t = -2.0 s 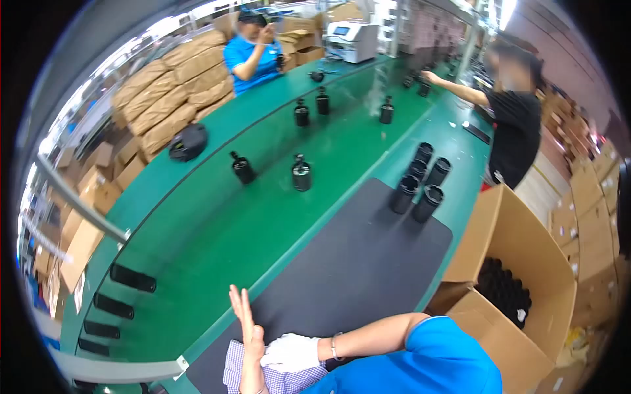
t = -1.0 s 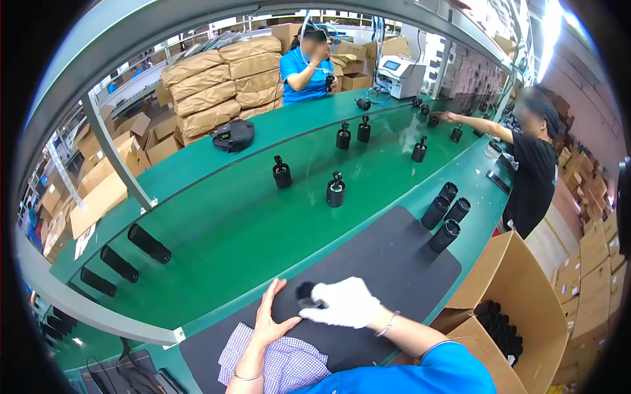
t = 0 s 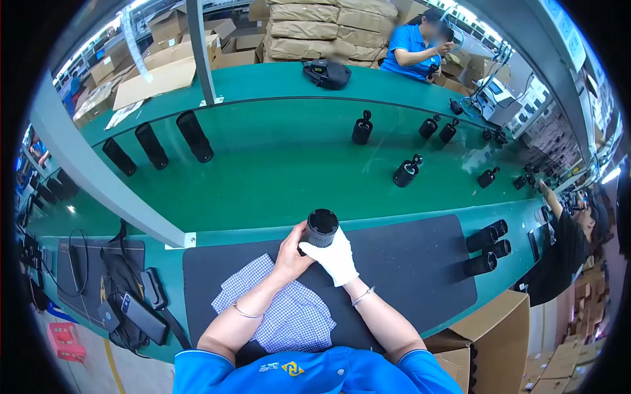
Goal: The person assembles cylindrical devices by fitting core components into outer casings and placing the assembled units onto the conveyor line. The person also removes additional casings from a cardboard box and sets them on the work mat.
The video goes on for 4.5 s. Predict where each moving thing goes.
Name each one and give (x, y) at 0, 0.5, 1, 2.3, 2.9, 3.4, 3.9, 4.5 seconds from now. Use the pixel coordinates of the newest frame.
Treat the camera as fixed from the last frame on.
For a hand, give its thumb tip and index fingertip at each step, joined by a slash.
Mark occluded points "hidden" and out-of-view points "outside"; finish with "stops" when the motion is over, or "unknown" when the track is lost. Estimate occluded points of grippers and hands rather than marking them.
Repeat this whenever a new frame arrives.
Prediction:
black perforated cylindrical casing: (320, 229) (369, 231) (372, 228) (394, 226) (384, 241) (385, 246) (399, 252) (230, 128)
black cylindrical core with wired cap: (362, 131) (362, 131) (366, 138) (327, 224) (338, 239) (343, 245) (370, 283) (239, 146)
left hand: (321, 256)/(312, 223) (354, 169)/(340, 143) (372, 147)/(360, 133) (322, 213)/(332, 212) (336, 215)/(343, 231) (339, 225)/(343, 234) (382, 279)/(381, 254) (251, 151)/(235, 135)
right hand: (303, 247)/(319, 223) (356, 245)/(369, 227) (366, 243)/(378, 223) (396, 240)/(405, 222) (391, 243)/(393, 229) (388, 245)/(391, 233) (403, 241)/(407, 222) (377, 247)/(392, 220)

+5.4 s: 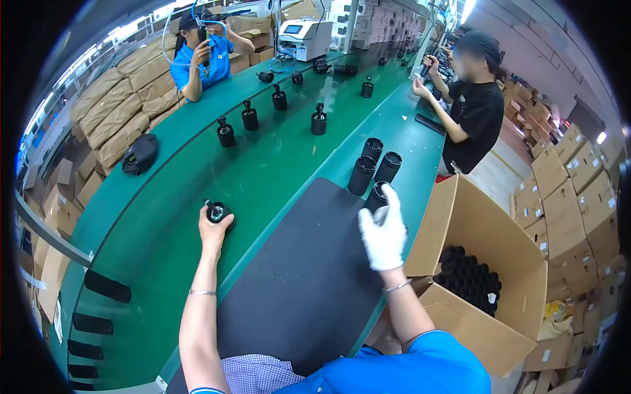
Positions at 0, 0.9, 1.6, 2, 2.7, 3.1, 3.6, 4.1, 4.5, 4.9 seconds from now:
black perforated cylindrical casing: (377, 198) (281, 294) (250, 321) (239, 335) (206, 354) (180, 341) (107, 275) (108, 268) (86, 288) (86, 288)
black cylindrical core with wired cap: (217, 214) (197, 326) (198, 349) (196, 359) (181, 374) (181, 374) (126, 289) (124, 278) (111, 298) (111, 298)
left hand: (230, 218)/(211, 204) (212, 323)/(205, 295) (239, 345)/(221, 312) (249, 350)/(228, 316) (256, 347)/(229, 315) (249, 342)/(242, 312) (148, 270)/(132, 260) (139, 274)/(119, 282) (242, 316)/(239, 305) (242, 316)/(239, 303)
right hand: (367, 216)/(381, 197) (291, 316)/(284, 280) (278, 326)/(257, 312) (280, 332)/(261, 329) (254, 322)/(248, 316) (209, 279)/(205, 274) (223, 313)/(208, 271) (244, 337)/(229, 320) (241, 323)/(231, 319) (244, 308)/(234, 308)

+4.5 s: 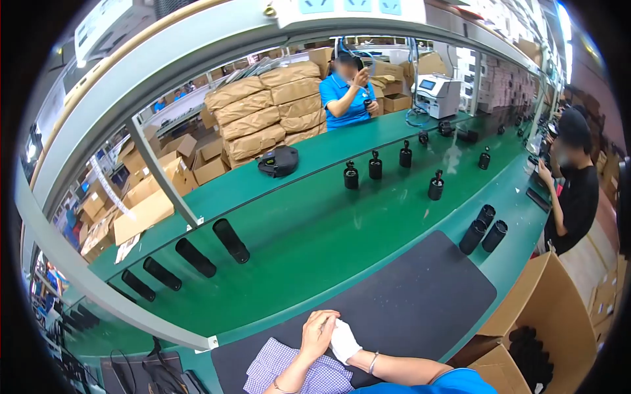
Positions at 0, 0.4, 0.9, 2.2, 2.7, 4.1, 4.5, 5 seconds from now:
left hand: (330, 321)/(333, 311) (328, 322)/(332, 311) (328, 327)/(337, 311) (330, 327)/(340, 316) (331, 329)/(337, 330) stops
right hand: (322, 328)/(316, 322) (333, 316)/(324, 313) (335, 315)/(328, 314) (336, 316)/(329, 314) (336, 315)/(335, 316) stops

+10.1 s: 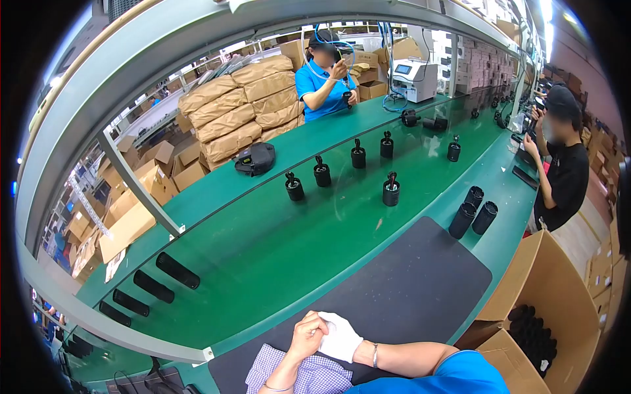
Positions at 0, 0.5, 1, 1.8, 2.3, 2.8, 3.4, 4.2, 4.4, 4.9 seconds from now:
black perforated cylindrical casing: (461, 221) (461, 221) (461, 221) (467, 219) (339, 294) (338, 290) (348, 277) (365, 294) (372, 302) (371, 315)
black cylindrical core with wired cap: (295, 190) (295, 190) (295, 190) (295, 190) (295, 190) (295, 190) (299, 237) (314, 329) (317, 334) (333, 344)
right hand: (322, 319)/(319, 319) (325, 319)/(319, 318) (326, 319)/(322, 318) (465, 227)/(473, 217) (335, 305)/(337, 276) (334, 306)/(335, 278) (341, 297)/(345, 271) (369, 315)/(372, 283) (378, 319)/(377, 288) (381, 319)/(375, 296)

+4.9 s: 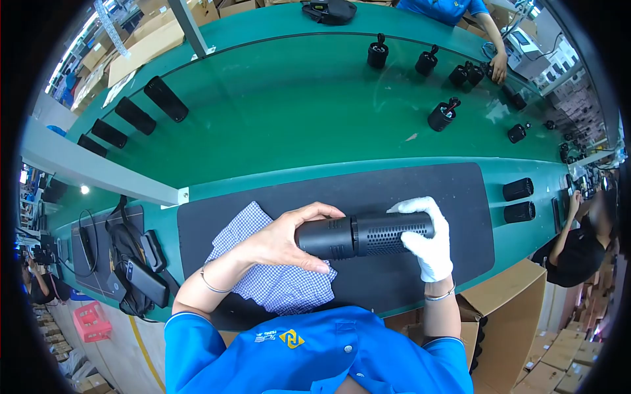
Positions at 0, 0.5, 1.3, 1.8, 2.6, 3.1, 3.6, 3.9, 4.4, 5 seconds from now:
black perforated cylindrical casing: (392, 232) (403, 227) (226, 77) (212, 81) stops
black cylindrical core with wired cap: (324, 239) (339, 231) (240, 98) (228, 103) stops
black perforated cylindrical casing: (519, 213) (519, 213) (519, 213) (524, 215) (448, 176) (425, 180) (410, 232) (409, 246) (408, 252) (413, 271)
black cylindrical core with wired cap: (441, 117) (441, 117) (441, 117) (441, 117) (436, 115) (352, 189) (316, 225) (320, 226) (343, 237) (358, 257)
left hand: (327, 269)/(341, 218) (345, 263)/(351, 213) (246, 98)/(233, 88) (237, 118)/(215, 106) (437, 132)/(427, 108) (340, 177)/(355, 171) (323, 241)/(332, 204) (328, 255)/(332, 203) (342, 254)/(360, 213) (357, 276)/(383, 236)
right hand: (395, 241)/(403, 211) (399, 228)/(408, 201) (436, 217)/(455, 192) (523, 212)/(533, 219) (439, 187)/(462, 171) (421, 199)/(443, 172) (411, 245)/(426, 225) (409, 256)/(413, 250) (409, 260)/(410, 259) (405, 284)/(413, 284)

